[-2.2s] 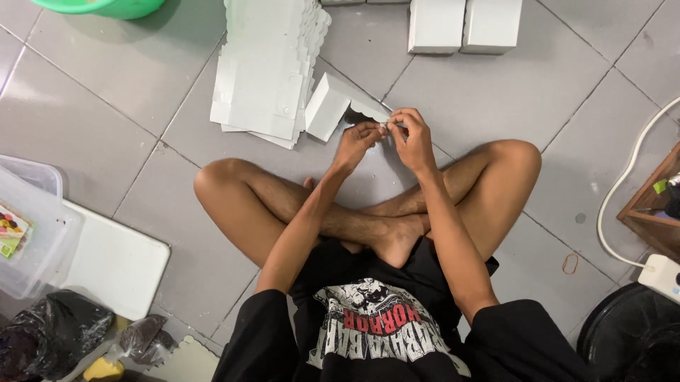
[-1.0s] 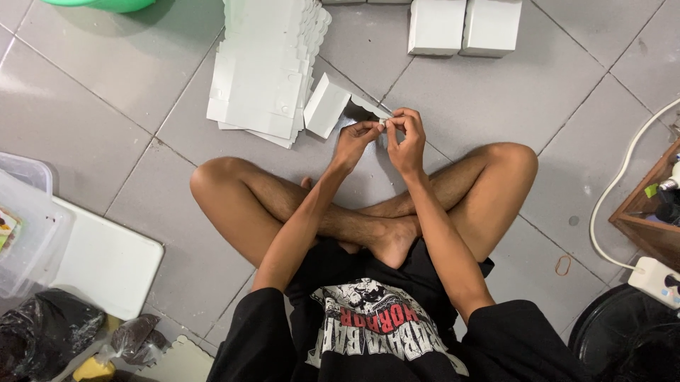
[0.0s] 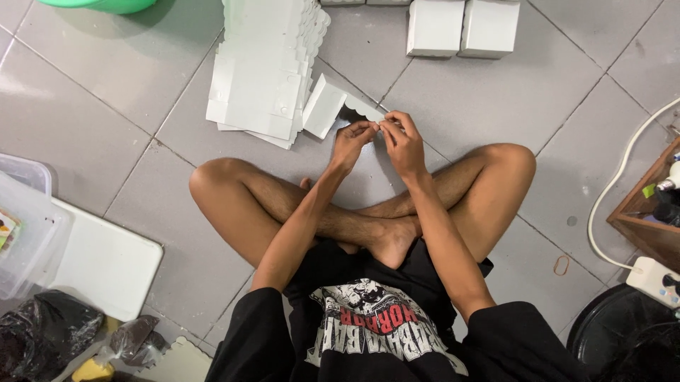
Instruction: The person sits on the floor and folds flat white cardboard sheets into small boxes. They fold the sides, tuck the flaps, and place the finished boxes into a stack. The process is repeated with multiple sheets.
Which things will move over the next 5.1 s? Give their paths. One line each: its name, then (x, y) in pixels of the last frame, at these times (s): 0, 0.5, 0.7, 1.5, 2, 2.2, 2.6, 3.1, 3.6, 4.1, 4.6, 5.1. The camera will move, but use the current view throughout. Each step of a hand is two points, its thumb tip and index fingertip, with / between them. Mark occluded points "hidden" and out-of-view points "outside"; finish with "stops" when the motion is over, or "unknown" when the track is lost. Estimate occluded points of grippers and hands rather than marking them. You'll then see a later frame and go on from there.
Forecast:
white cardboard box: (346, 112) (344, 109) (341, 110) (370, 116) (385, 97) (381, 92) (377, 93) (390, 125) (393, 142) (393, 136) (392, 115) (390, 116)
left hand: (378, 126)/(377, 123) (379, 130)/(377, 124) (380, 129)/(379, 117) (359, 102)/(357, 102) (353, 97)/(352, 92) (364, 107)/(349, 81) (357, 85)/(348, 69) (357, 122)/(373, 109) (357, 150)/(379, 123) (380, 161)/(362, 101) (373, 135)/(392, 129) (376, 138)/(395, 130)
right hand: (382, 126)/(380, 123) (382, 126)/(382, 125) (379, 128)/(379, 127) (412, 124)/(434, 109) (414, 110)/(429, 92) (405, 112)/(411, 99) (403, 118)/(410, 101) (422, 110)/(416, 104) (424, 132)/(426, 125) (418, 144)/(418, 126) (386, 144)/(410, 115) (397, 144)/(410, 117)

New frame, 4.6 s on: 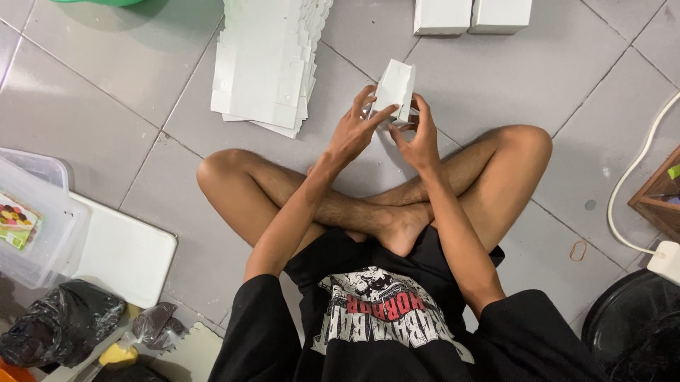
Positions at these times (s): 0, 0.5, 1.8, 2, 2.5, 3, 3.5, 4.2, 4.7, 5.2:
white cardboard box: (394, 93) (393, 94) (399, 106) (394, 97) (388, 48) (390, 20) (391, 0) stops
flat white cardboard sheet: (261, 49) (261, 49) (261, 49) (261, 49) (261, 49) (261, 49) (261, 38) (256, 12) (300, 24) (397, 105)
left hand: (375, 115)/(394, 107) (379, 118)/(398, 109) (381, 106)/(376, 84) (376, 97)/(369, 76) (347, 64)/(338, 42) (302, 128)/(287, 78) (286, 108)/(290, 93) (226, 43)/(215, 37) outside (325, 128)/(330, 130)
right hand: (388, 124)/(413, 92) (401, 124)/(413, 94) (409, 108)/(429, 89) (409, 96)/(429, 77) (385, 108)/(381, 100) (377, 73)/(377, 50) (377, 59)/(381, 43) (378, 125)/(382, 102) (362, 150)/(366, 117) (399, 121)/(419, 99)

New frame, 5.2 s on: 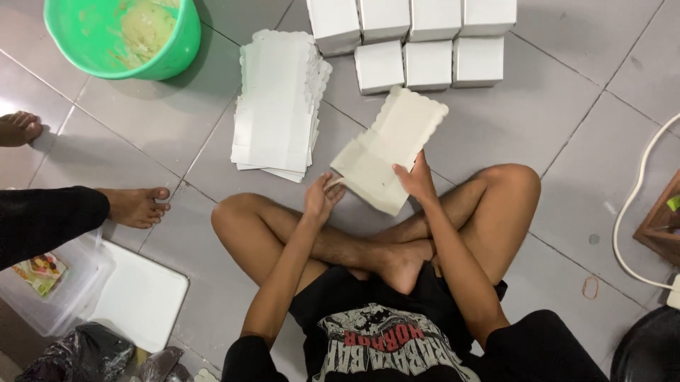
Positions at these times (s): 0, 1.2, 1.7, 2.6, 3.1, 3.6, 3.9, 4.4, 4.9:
flat white cardboard sheet: (390, 151) (393, 165) (393, 163) (381, 160) (374, 160) (390, 156) (381, 156) (374, 155) (381, 156)
left hand: (327, 173)/(332, 175) (342, 171)/(338, 154) (355, 176)/(357, 162) (369, 175)/(367, 153) (368, 175)/(364, 150) (372, 184)/(392, 165) (373, 183)/(391, 165) (367, 180)/(384, 160) (363, 183)/(379, 163)
right hand: (393, 165)/(410, 145) (368, 191)/(360, 173) (407, 164)/(410, 151) (397, 156)/(398, 159) (380, 159)/(383, 157) (432, 159)/(432, 157) (398, 158)/(399, 153) (379, 159)/(396, 151) (430, 153)/(430, 147)

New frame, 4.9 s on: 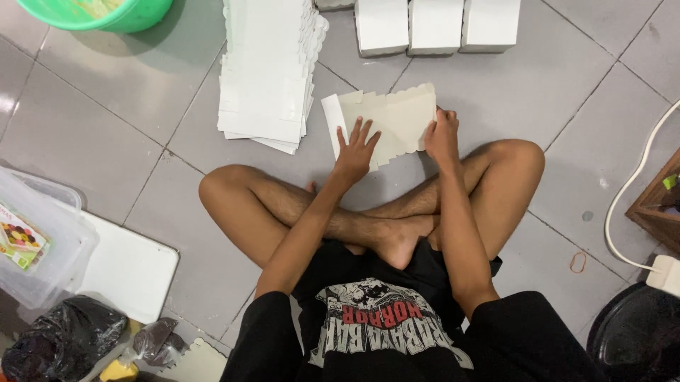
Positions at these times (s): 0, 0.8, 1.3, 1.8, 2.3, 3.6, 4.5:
flat white cardboard sheet: (382, 126) (379, 125) (380, 127) (380, 131) (382, 129) (372, 87) (389, 106)
left hand: (362, 154)/(380, 133) (364, 154)/(387, 134) (362, 142)/(373, 117) (341, 129)/(317, 101) (340, 119)/(335, 110) (357, 141)/(324, 113) (387, 159)/(386, 128)
right hand: (434, 123)/(434, 117) (417, 132)/(422, 97) (420, 127)/(427, 110) (428, 124)/(432, 115) (443, 111)/(450, 111) (399, 141)/(408, 124) (383, 144)/(386, 128)

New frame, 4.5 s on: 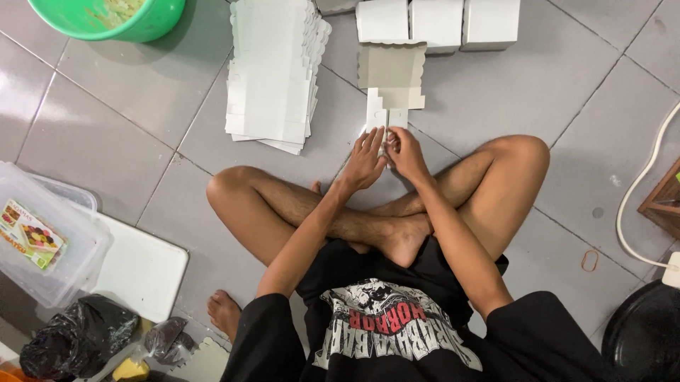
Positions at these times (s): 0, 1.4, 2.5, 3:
flat white cardboard sheet: (389, 106) (389, 114) (370, 134) (372, 135)
left hand: (388, 158)/(387, 127) (383, 168)/(371, 111) (376, 128)/(354, 100) (367, 127)/(355, 99)
right hand: (384, 144)/(387, 128) (395, 165)/(387, 148) (387, 136)/(385, 128) (382, 139)/(381, 127)

